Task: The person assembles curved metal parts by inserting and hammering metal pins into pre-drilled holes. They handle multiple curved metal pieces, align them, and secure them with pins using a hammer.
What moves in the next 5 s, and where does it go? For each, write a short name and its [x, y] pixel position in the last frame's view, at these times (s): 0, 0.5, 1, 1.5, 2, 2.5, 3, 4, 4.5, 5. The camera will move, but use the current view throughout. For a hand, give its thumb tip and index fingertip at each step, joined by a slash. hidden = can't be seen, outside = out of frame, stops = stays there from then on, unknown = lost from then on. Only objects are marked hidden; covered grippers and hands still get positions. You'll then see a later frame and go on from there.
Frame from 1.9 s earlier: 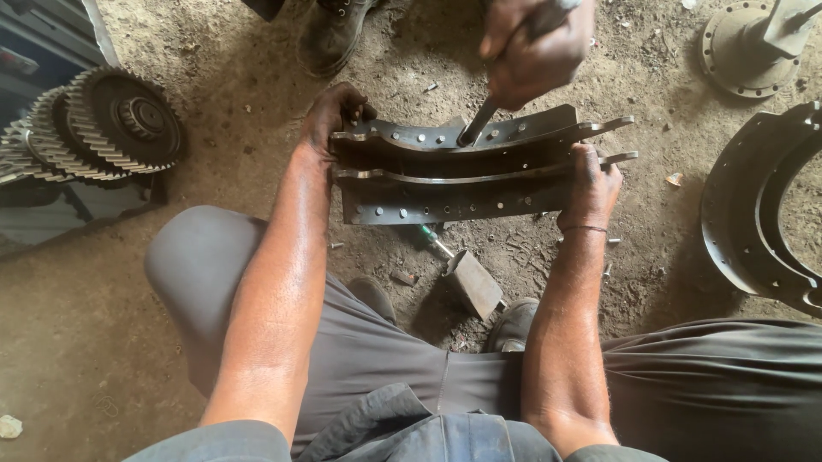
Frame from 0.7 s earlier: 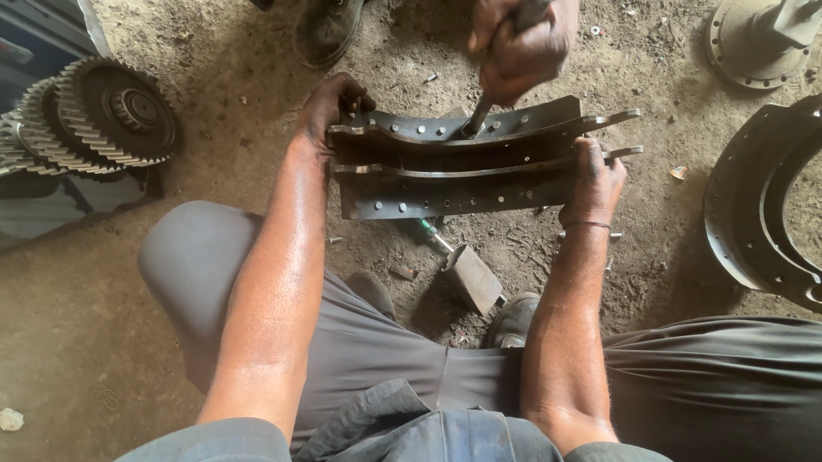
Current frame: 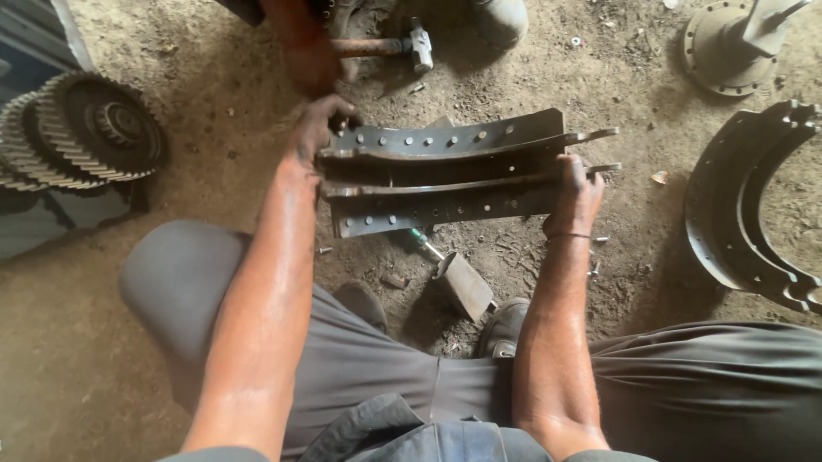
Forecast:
curved metal brake shoe with green lining: [452, 173] [460, 186] [467, 190] [471, 332] [330, 261] [299, 273] [480, 255] [475, 212] [486, 209] [502, 211]
left hand: [349, 107]/[352, 111] [339, 149]/[360, 162] [350, 161]/[355, 167] [357, 241]/[415, 240] outside outside [321, 153]/[362, 146] [365, 109]/[399, 111] [338, 136]/[376, 132] [358, 133]/[395, 131]
right hand: [567, 157]/[563, 159] [571, 170]/[567, 152] [578, 173]/[579, 156] [467, 192]/[523, 134] outside [687, 330]/[617, 306] [791, 241]/[683, 199] [669, 212]/[628, 196] [682, 207]/[624, 190] [695, 208]/[637, 191]

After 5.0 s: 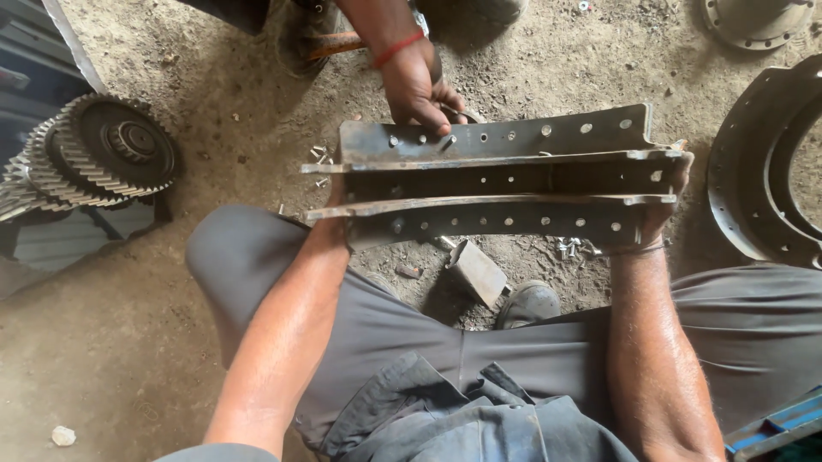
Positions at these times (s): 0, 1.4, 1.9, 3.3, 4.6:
curved metal brake shoe with green lining: [496, 180] [494, 171] [496, 167] [487, 163] [485, 165]
left hand: [351, 118]/[387, 113] [370, 116]/[406, 121] [350, 113]/[387, 117] [359, 127]/[392, 134] [362, 131]/[397, 138]
right hand: [689, 158]/[629, 147] [663, 146]/[602, 135] [668, 138]/[601, 123] [651, 130]/[591, 127] [651, 132]/[587, 130]

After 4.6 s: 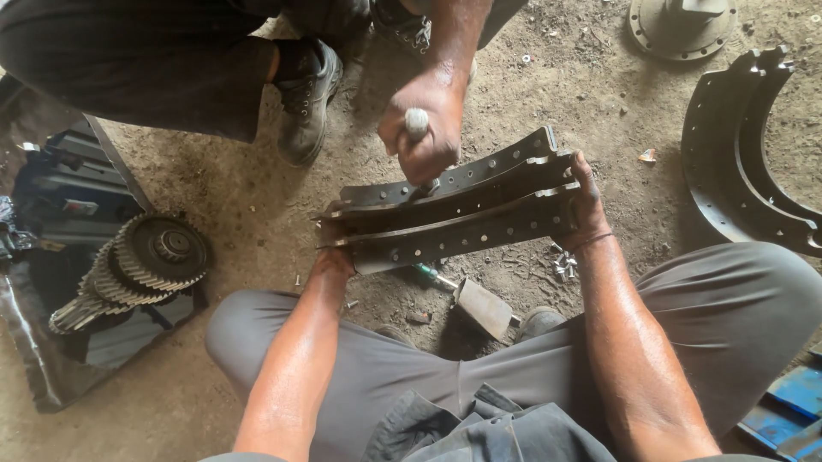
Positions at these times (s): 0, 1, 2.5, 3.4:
curved metal brake shoe with green lining: [452, 209] [454, 206] [442, 206] [433, 214]
left hand: [341, 200]/[375, 200] [340, 201]/[365, 209] [310, 207]/[341, 193] [302, 217]/[327, 207]

